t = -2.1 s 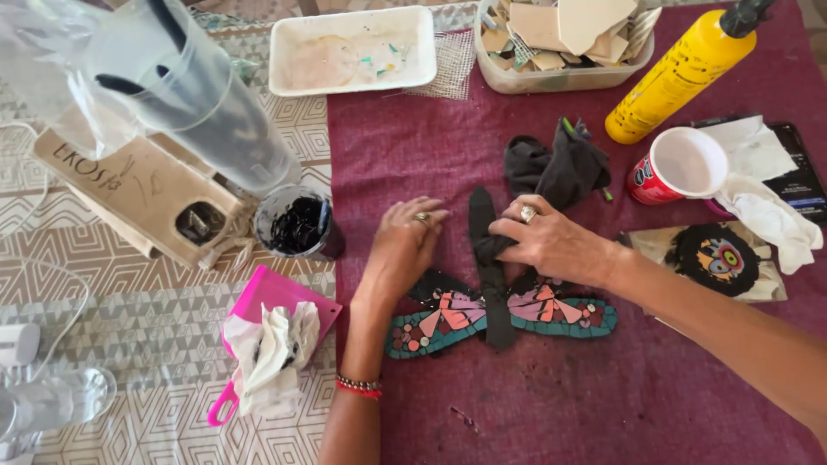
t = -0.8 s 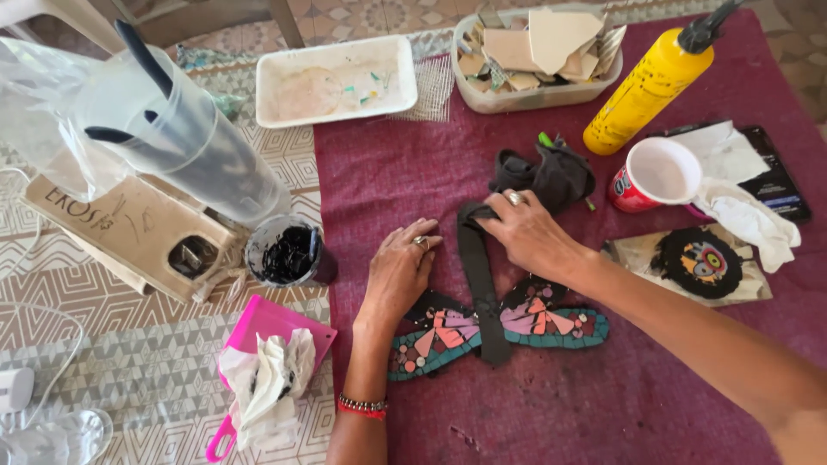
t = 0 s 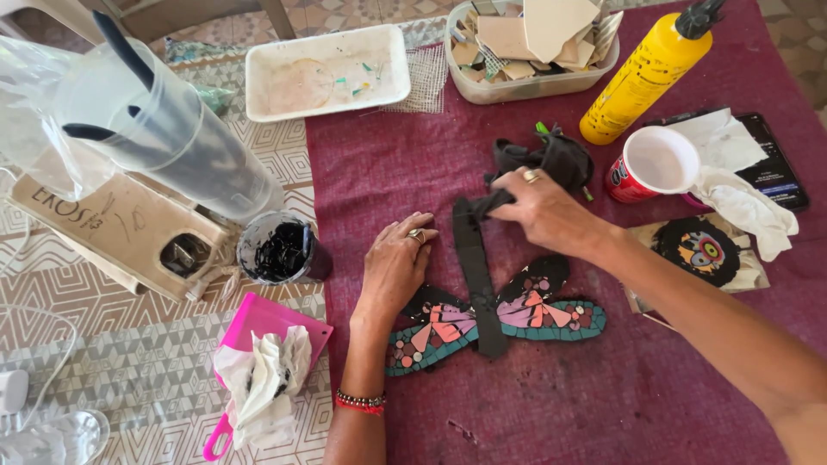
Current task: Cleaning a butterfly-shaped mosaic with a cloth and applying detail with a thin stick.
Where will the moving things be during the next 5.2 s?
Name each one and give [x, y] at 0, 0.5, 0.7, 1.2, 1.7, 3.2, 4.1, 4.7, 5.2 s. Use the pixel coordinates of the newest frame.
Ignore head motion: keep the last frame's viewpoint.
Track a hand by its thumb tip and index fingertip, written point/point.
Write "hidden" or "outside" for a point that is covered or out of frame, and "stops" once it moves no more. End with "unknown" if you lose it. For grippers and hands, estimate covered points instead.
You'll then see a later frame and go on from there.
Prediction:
black cloth: [543, 165] [538, 167] [540, 163] [540, 167] [539, 167] [540, 167] [533, 195] [538, 188] [545, 183]
right hand: [507, 209]/[495, 216] [481, 212]/[471, 225] [494, 215]/[487, 226] [486, 228]/[481, 239] [483, 228]/[476, 239] [483, 232]/[481, 242] [494, 273]/[496, 283] [487, 249]/[493, 256] [477, 236]/[480, 240]

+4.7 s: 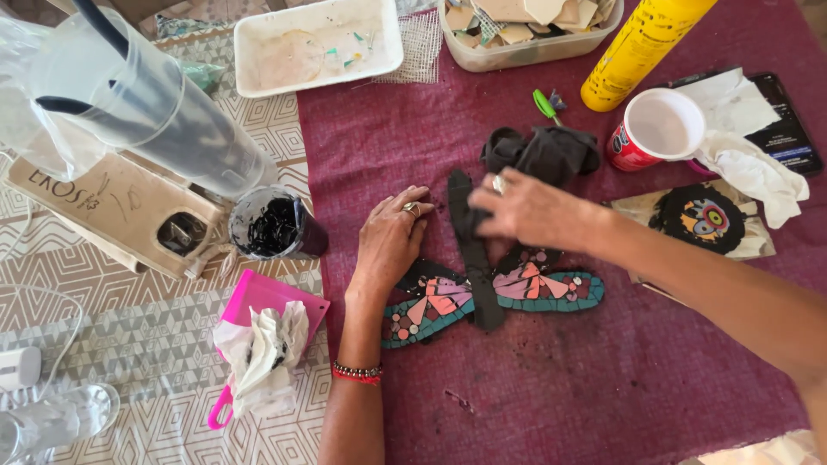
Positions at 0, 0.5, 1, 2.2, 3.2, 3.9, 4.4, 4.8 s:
black cloth: [538, 158] [545, 152] [554, 157] [549, 152] [550, 145] [550, 144] [538, 186] [533, 188]
right hand: [486, 222]/[492, 229] [475, 208]/[478, 213] [493, 214]/[498, 218] [475, 184]/[473, 185] [479, 179]/[470, 195] [471, 186]/[463, 200] [496, 275]/[505, 281] [498, 274]/[505, 276]

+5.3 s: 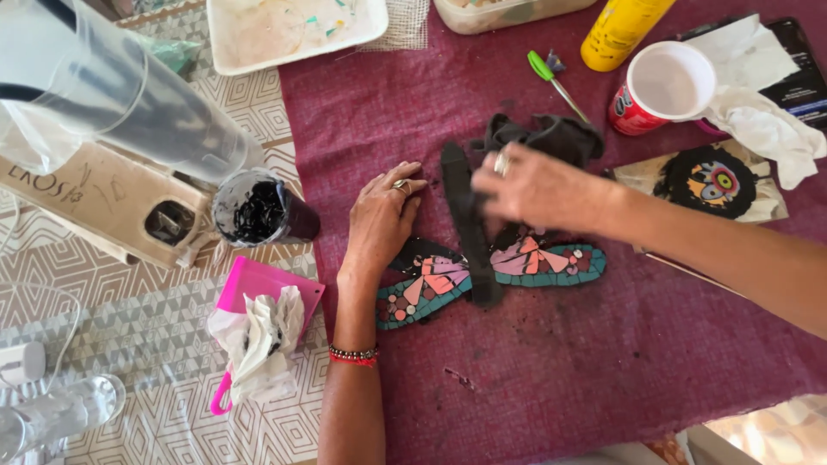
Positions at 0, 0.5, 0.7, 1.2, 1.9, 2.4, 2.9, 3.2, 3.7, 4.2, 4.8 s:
black cloth: [540, 139] [487, 165] [466, 161] [483, 140] [503, 181] [492, 173] [489, 168] [498, 162] [489, 134] [468, 124] [497, 162]
left hand: [419, 204]/[428, 188] [458, 179]/[435, 135] [458, 188]/[422, 138] [412, 97]/[420, 90] [379, 201]/[382, 182] stops
right hand: [492, 204]/[493, 205] [492, 150]/[468, 155] [476, 160]/[474, 136] [504, 102]/[528, 121] [506, 259]/[509, 264] [496, 246]/[512, 236] [501, 233]/[517, 239] [485, 229]/[499, 248] [482, 201]/[492, 214] [474, 171]/[467, 200] [484, 227]/[479, 257]

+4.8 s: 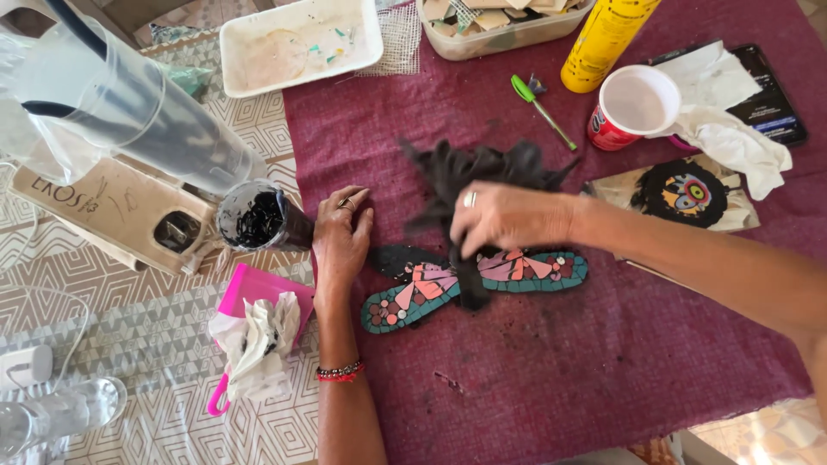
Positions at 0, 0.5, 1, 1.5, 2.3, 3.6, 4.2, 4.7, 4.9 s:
black cloth: [478, 174] [472, 169] [462, 143] [484, 117] [467, 145] [506, 87] [669, 314] [667, 408] [630, 434]
left hand: [370, 214]/[370, 192] [369, 212]/[370, 192] [370, 213]/[371, 192] [371, 213]/[371, 192] [372, 213]/[372, 193] [492, 81]/outside [664, 321]/[637, 256] [614, 388]/[625, 355] [591, 445]/[572, 439]
right hand: [467, 235]/[463, 263] [463, 230]/[456, 255] [461, 208]/[443, 227] [470, 168]/[453, 178] [462, 204]/[452, 230] [515, 23]/[502, 8] [680, 315]/[685, 235] [688, 372]/[683, 363] [654, 427]/[660, 396]

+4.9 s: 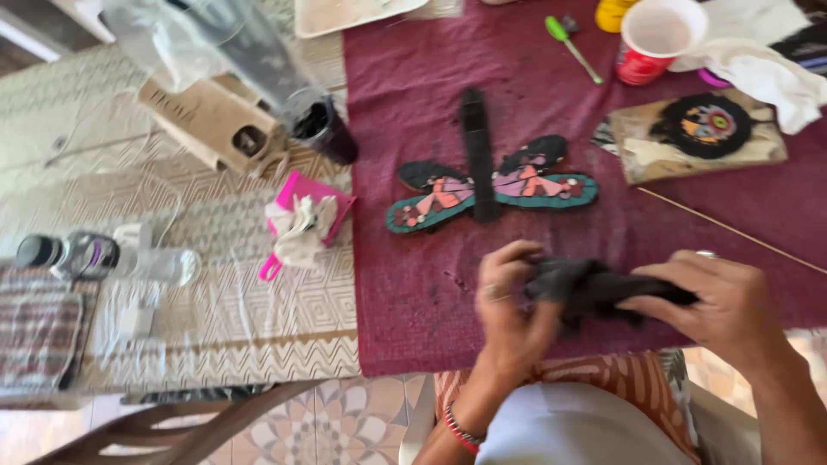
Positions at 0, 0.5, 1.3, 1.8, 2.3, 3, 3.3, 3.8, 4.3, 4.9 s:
black cloth: [594, 291] [605, 276] [584, 284] [599, 279] [610, 249] [595, 243] [548, 243] [539, 248] [532, 258] [523, 263]
left hand: [552, 282]/[535, 274] [533, 287]/[539, 239] [550, 295]/[557, 285] [571, 281]/[583, 276] [594, 286]/[591, 250] [582, 290]/[569, 254] [569, 287]/[568, 257] [555, 277]/[545, 265] [541, 275]/[529, 271] [522, 274]/[517, 277]
right hand: [626, 303]/[633, 274] [665, 280]/[660, 283] [614, 300]/[599, 293] [633, 282]/[609, 272] [661, 234]/[647, 216] [630, 204]/[630, 197] [564, 217]/[554, 207] [537, 206]/[532, 192] [498, 210]/[495, 200] [484, 222]/[486, 214]

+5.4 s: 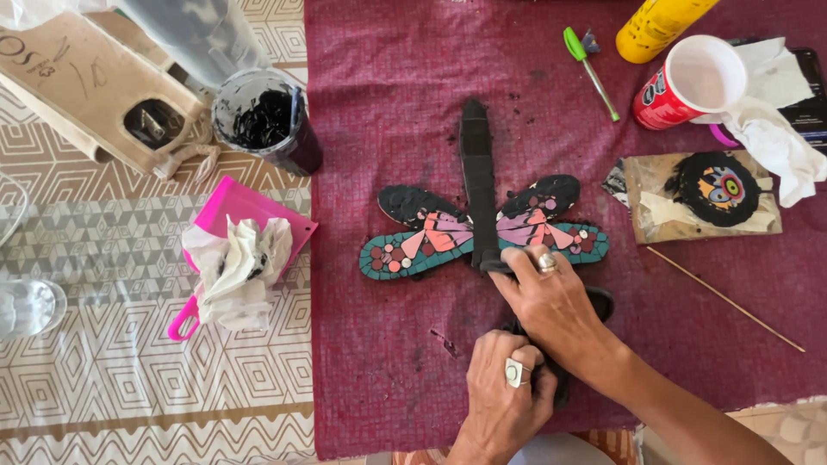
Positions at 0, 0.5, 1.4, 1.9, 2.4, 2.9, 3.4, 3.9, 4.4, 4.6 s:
black cloth: [543, 346] [542, 346] [544, 343] [535, 338] [532, 340] [575, 343] [560, 354] [568, 341] [567, 352] [568, 350]
left hand: [535, 360]/[534, 363] [534, 364]/[534, 363] [530, 357]/[529, 355] [519, 360]/[523, 355] [511, 358]/[519, 359] [548, 374]/[561, 364] [527, 359]/[544, 356] [544, 359]/[557, 347] stops
right hand: [501, 273]/[497, 266] [504, 257]/[500, 253] [493, 237]/[487, 232] [484, 231]/[482, 224] [479, 232]/[484, 224] [607, 294]/[590, 267] [536, 264]/[525, 252] [567, 253]/[563, 239] [560, 258]/[558, 252] [558, 250]/[555, 242]

